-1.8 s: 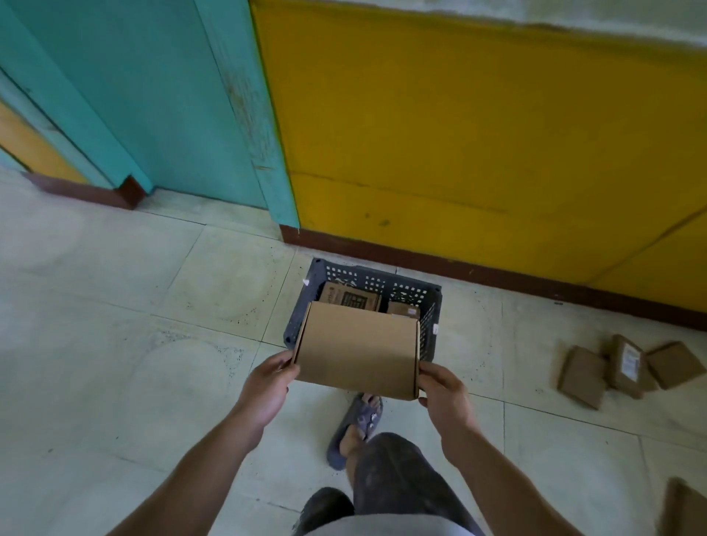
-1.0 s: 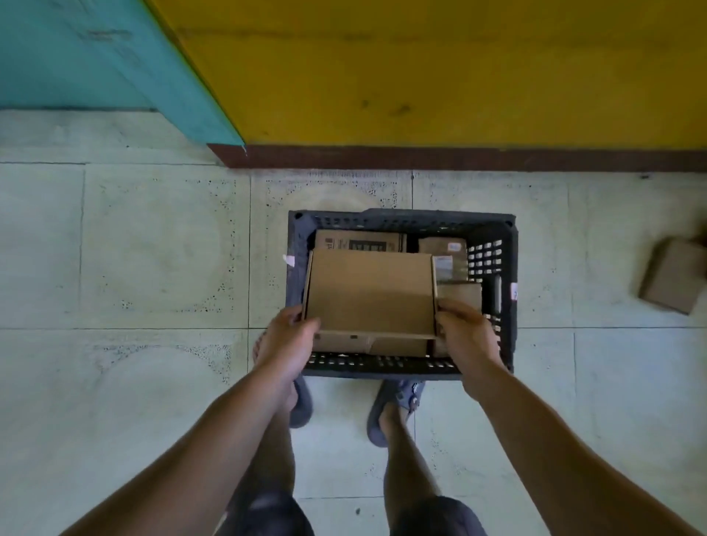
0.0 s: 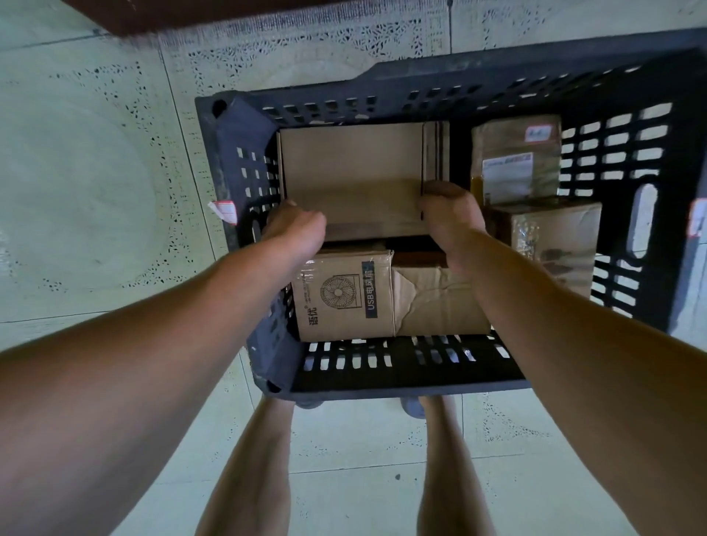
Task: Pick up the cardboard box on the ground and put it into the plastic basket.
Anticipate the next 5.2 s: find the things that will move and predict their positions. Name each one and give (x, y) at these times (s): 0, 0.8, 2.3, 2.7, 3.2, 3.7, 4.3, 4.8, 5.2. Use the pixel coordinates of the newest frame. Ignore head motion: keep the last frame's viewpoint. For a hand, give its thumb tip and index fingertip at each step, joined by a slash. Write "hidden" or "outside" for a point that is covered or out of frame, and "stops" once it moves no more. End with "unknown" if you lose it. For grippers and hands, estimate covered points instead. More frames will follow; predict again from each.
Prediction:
plain flat cardboard box: (356, 180) (335, 157) stops

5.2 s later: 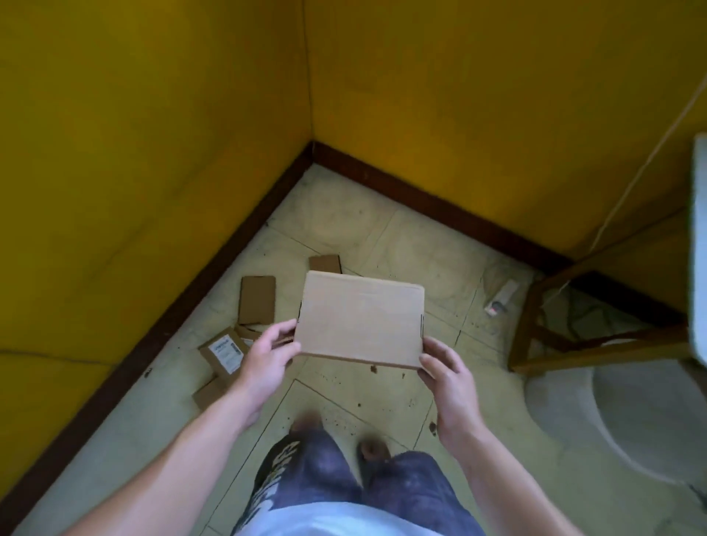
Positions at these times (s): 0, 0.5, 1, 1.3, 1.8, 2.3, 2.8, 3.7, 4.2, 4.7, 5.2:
plain cardboard box with a loose flap: (360, 318) (206, 505) outside hidden hidden hidden outside outside outside stops
left hand: (299, 342)/(303, 318) outside unknown
right hand: (421, 360)/(420, 338) (313, 473)/(291, 455) outside outside outside outside outside outside outside outside outside

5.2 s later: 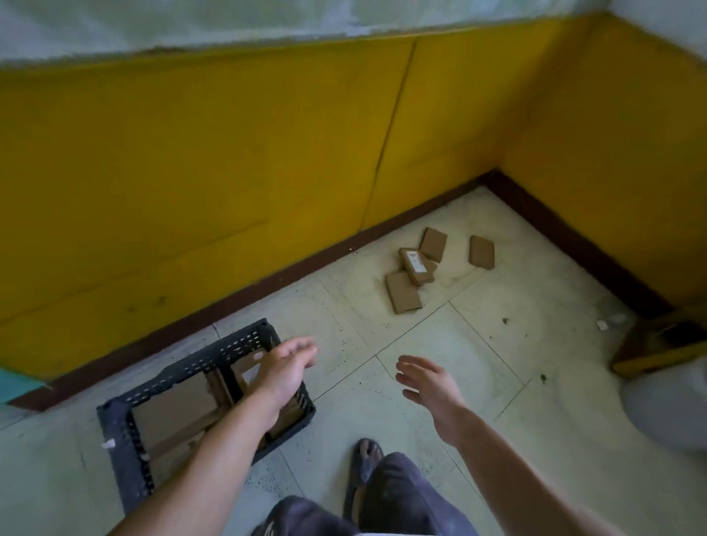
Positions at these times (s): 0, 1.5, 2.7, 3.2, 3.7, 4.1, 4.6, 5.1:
plain flat cardboard box: (482, 252) (482, 252) (482, 252) (479, 250) (496, 243) (524, 203) (566, 162) (585, 192)
left hand: (314, 346)/(321, 340) (576, 146)/(574, 149) (524, 228)/(519, 232) (493, 257)/(487, 263) (504, 248)/(495, 251) (534, 206)/(524, 207) (604, 168)/(596, 165) (645, 201)/(630, 202)
right hand: (403, 367)/(395, 360) (617, 164)/(608, 165) (524, 213)/(520, 217) (497, 238)/(490, 237) (513, 230)/(508, 231) (548, 191)/(541, 191) (584, 142)/(580, 143) (596, 160)/(591, 163)

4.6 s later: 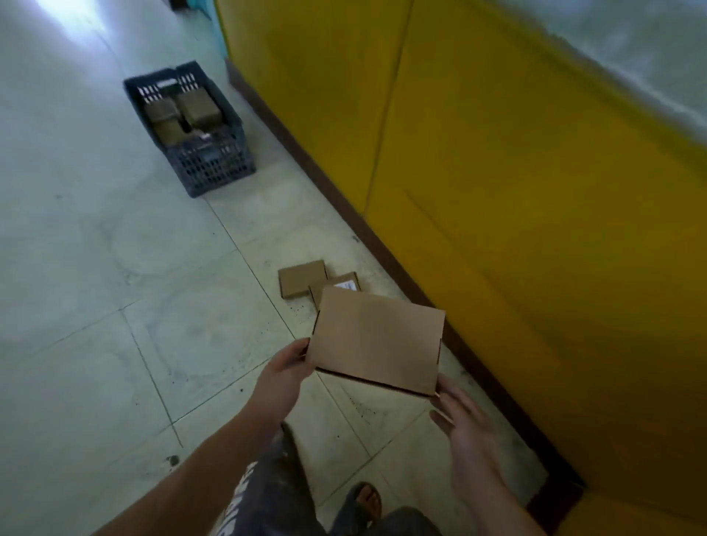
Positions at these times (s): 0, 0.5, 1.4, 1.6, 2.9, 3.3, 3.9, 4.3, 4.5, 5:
plain flat cardboard box: (377, 339) (204, 232) (31, 48) (6, 32) (177, 76) (208, 112) (215, 122) (216, 127) stops
left hand: (316, 363)/(322, 342) (108, 261)/(119, 235) outside outside (151, 63)/(160, 69) (189, 99)/(196, 103) (194, 113)/(204, 117) (197, 120)/(209, 123) (196, 124)/(210, 127) (196, 107)/(202, 109)
right hand: (442, 393)/(431, 375) (269, 258)/(260, 243) (82, 57)/(69, 47) (45, 43)/(39, 38) (172, 79)/(173, 78) (197, 116)/(204, 120) (204, 127)/(206, 127) (206, 128)/(209, 131) (207, 132)/(206, 133) (198, 106)/(204, 108)

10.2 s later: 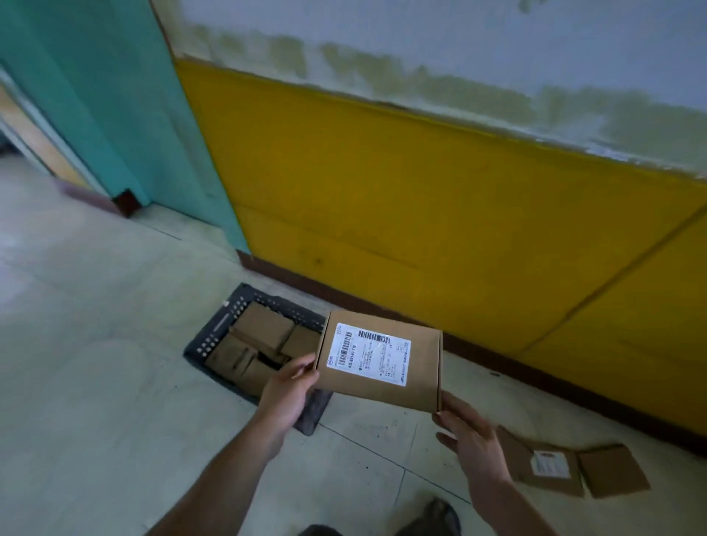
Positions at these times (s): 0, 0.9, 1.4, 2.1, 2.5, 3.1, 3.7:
cardboard box with a white shipping label: (379, 359) (270, 320) (285, 336) (308, 343) stops
left hand: (315, 373)/(323, 355) (222, 310)/(233, 307) (250, 328)/(259, 329) (279, 341)/(284, 342) (281, 340)/(286, 341) (308, 316)/(315, 317) (408, 424)/(418, 423)
right hand: (444, 416)/(433, 396) (299, 328)/(292, 321) (291, 342)/(289, 336) (308, 353)/(307, 354) (306, 352)/(304, 350) (371, 350)/(372, 350) (477, 530)/(473, 522)

